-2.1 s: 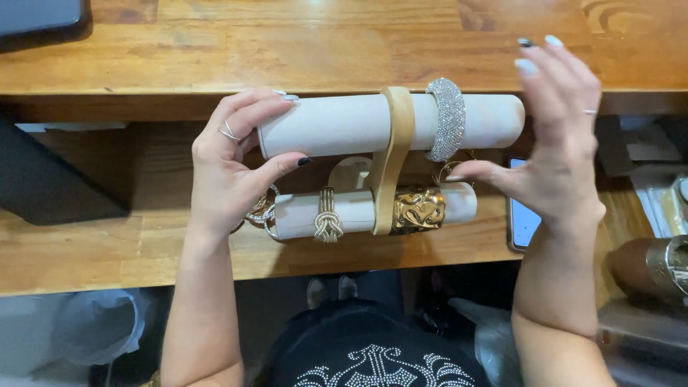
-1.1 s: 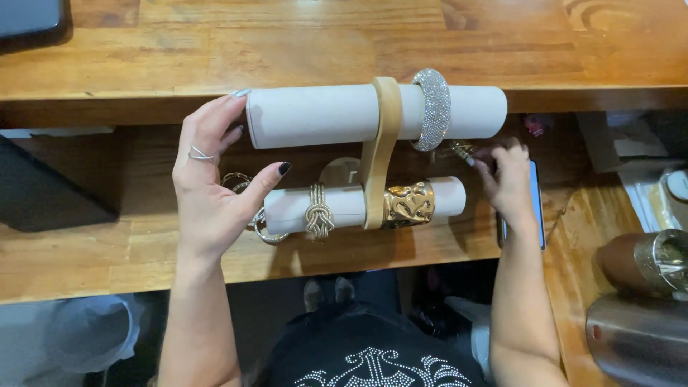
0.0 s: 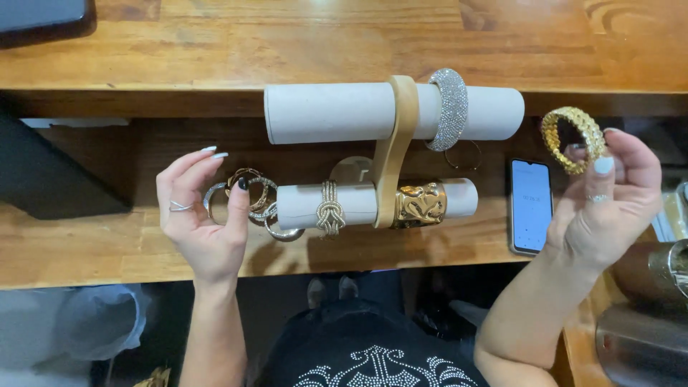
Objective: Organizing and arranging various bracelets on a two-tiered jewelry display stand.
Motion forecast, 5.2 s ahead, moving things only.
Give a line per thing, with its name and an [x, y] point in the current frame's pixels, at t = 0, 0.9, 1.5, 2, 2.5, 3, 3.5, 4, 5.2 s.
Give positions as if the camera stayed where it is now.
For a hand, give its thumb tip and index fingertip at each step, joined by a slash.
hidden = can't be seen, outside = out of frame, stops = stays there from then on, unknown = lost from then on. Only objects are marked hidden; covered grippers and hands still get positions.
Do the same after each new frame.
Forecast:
yellow gold studded bracelet: [573, 140] [500, 112] [473, 120] [446, 122] stops
narrow silver crystal bracelet: [260, 201] [260, 201] [260, 201] [260, 201] [248, 192] [217, 114] [248, 117] [253, 126] [330, 120]
left hand: [237, 180]/[221, 161] [273, 151]/[247, 94] [284, 151]/[262, 96] [260, 194]/[254, 182] [247, 205]/[246, 201] [237, 133]/[226, 125] [270, 146]/[251, 80] [279, 163]/[267, 96] [332, 161]/[340, 80]
right hand: [601, 162]/[614, 140] [498, 140]/[526, 83] [464, 152]/[481, 87] [477, 152]/[516, 82] [483, 174]/[514, 112] [469, 159]/[502, 100] [469, 143]/[491, 104] [467, 145]/[500, 101] [463, 139]/[481, 102]

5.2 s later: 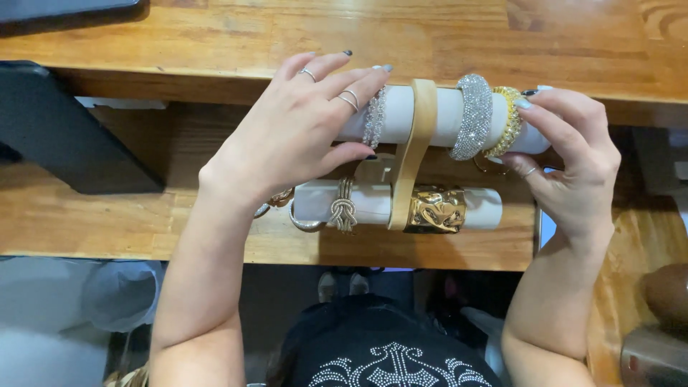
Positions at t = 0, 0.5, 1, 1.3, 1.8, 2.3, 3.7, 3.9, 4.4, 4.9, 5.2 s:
gold chain-link bracelet: [281, 198] [281, 198] [270, 171] [245, 177] [288, 203] [288, 144] [363, 106] [351, 107] [329, 109] [334, 111] [334, 111]
left hand: [367, 157]/[384, 77] [234, 153]/[234, 143] [275, 194]/[274, 187] [260, 214]/[257, 204] [319, 257]/[285, 168] [317, 188]/[269, 139] [367, 144]/[348, 85] [351, 143]/[346, 92] [330, 144]/[322, 88] [252, 199]/[251, 183] [310, 235]/[305, 216]
right hand: [501, 144]/[526, 108] [516, 146]/[548, 104] [518, 163]/[563, 106] [511, 203]/[561, 168] [333, 196]/[322, 169] [350, 114]/[333, 91] [403, 82]/[350, 71] [381, 82]/[350, 71] [421, 156]/[428, 82] [408, 185]/[416, 117] [408, 186]/[417, 119]

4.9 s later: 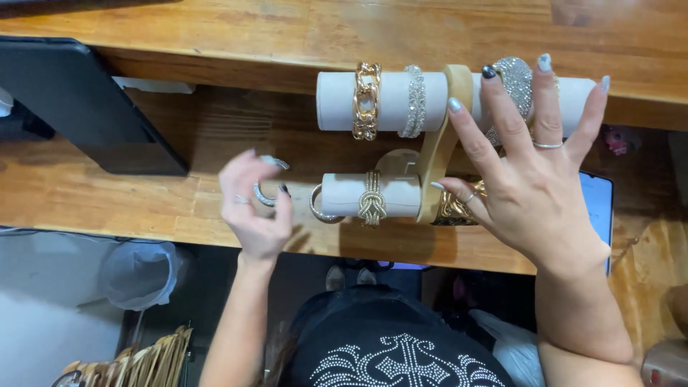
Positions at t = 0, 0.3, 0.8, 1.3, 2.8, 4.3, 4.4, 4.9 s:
rhinestone band bangle: [324, 205] [324, 205] [311, 262] [497, 255] [504, 201] hidden hidden hidden
open C-shaped rhinestone cuff: [269, 181] [269, 181] [269, 181] [269, 181] [269, 181] [317, 181] [324, 188] [333, 196]
left hand: [276, 186]/[276, 171] [327, 226]/[324, 207] [296, 289]/[291, 281] [459, 279]/[472, 249] [384, 223]/[385, 182] [304, 207]/[308, 199] [314, 217]/[316, 210] [336, 229]/[327, 167]
right hand: [436, 181]/[451, 110] [435, 182]/[452, 113] [428, 276]/[497, 193] [452, 277]/[501, 244] [480, 231]/[493, 176] [459, 226]/[466, 199] stops

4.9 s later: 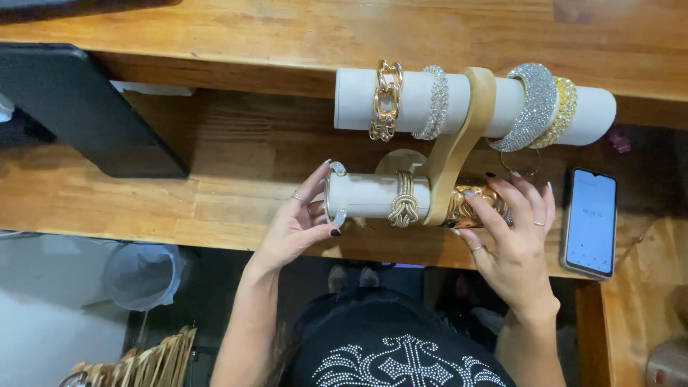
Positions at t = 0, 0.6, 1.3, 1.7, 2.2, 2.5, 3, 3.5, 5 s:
open C-shaped rhinestone cuff: [335, 196] [334, 195] [332, 196] [338, 197] [336, 191] [337, 196] [334, 190] [331, 187] [346, 180]
thin gold bow bangle: [519, 160] [519, 160] [519, 160] [519, 160] [519, 160] [519, 160] [519, 160] [525, 160] [539, 193]
left hand: [339, 229]/[329, 166] [333, 231]/[333, 155] [350, 219]/[341, 154] [358, 211]/[339, 149] [360, 190]/[338, 147] [362, 194]/[345, 154] [355, 193]/[334, 146] [357, 194]/[332, 143] [352, 205]/[336, 151]
right hand: [461, 225]/[469, 199] [461, 223]/[466, 198] [461, 224]/[468, 196] [464, 217]/[473, 190] [458, 222]/[466, 190] [460, 229]/[488, 186] [525, 159]/[547, 150] [507, 182]/[526, 177] [494, 236]/[558, 180]

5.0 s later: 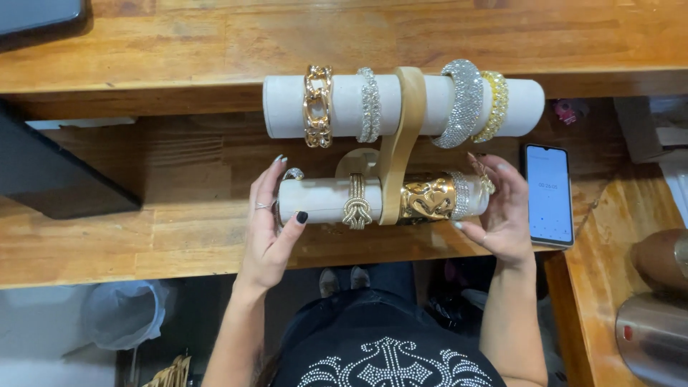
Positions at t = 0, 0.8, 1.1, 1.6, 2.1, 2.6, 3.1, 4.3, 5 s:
gold chain-link bracelet: [317, 106] [317, 106] [317, 106] [317, 106] [317, 106] [317, 106] [317, 106] [317, 106] [300, 114]
open C-shaped rhinestone cuff: [284, 193] [268, 216] [259, 230] [284, 216] [238, 217] [256, 209] stops
thin gold bow bangle: [482, 177] [470, 188] [468, 189] [473, 184] [474, 182] [477, 184] [480, 181] hidden hidden
left hand: [302, 215]/[280, 162] [309, 241]/[277, 164] [308, 242]/[283, 169] [309, 242]/[285, 167] [265, 223]/[233, 179] [278, 234]/[231, 175] [368, 239]/[364, 195] [326, 169]/[277, 80] [315, 151]/[314, 75]
right hand: [453, 223]/[502, 162] [452, 222]/[492, 150] [453, 222]/[492, 149] [456, 219]/[493, 152] [451, 217]/[478, 156] [451, 221]/[479, 152] [466, 216]/[477, 154] [507, 167]/[584, 69] [480, 140]/[482, 68]

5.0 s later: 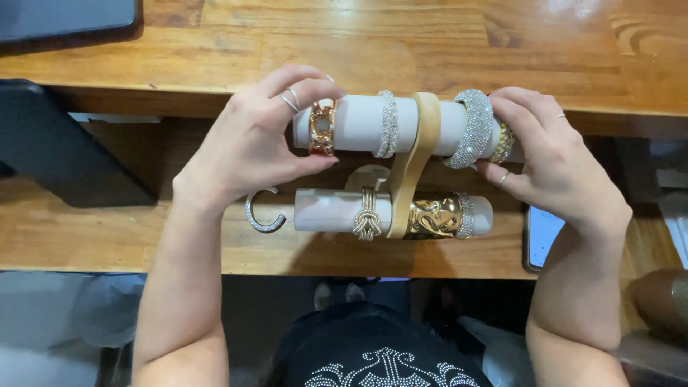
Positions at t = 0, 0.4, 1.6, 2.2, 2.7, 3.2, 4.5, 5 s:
yellow gold studded bracelet: [502, 143] [498, 147] [510, 143] [524, 139] [562, 141] [495, 200] hidden hidden
narrow silver crystal bracelet: [387, 124] [387, 124] [387, 124] [387, 124] [387, 124] [387, 124] [375, 141] [309, 148]
gold chain-link bracelet: [321, 127] [276, 127] [275, 190] [278, 194] [278, 194] [278, 194] hidden hidden
left hand: [331, 162]/[338, 94] [292, 159]/[289, 95] [276, 207]/[269, 172] [230, 185]/[229, 140] [312, 152]/[306, 98] [313, 143]/[308, 84] [374, 160]/[387, 93] [319, 161]/[315, 102]
right hand: [485, 166]/[490, 101] [483, 164]/[483, 102] [481, 161]/[487, 107] [486, 173]/[514, 106] [529, 178]/[583, 113] [502, 206]/[504, 201] [394, 161]/[413, 96] [392, 162]/[415, 104]

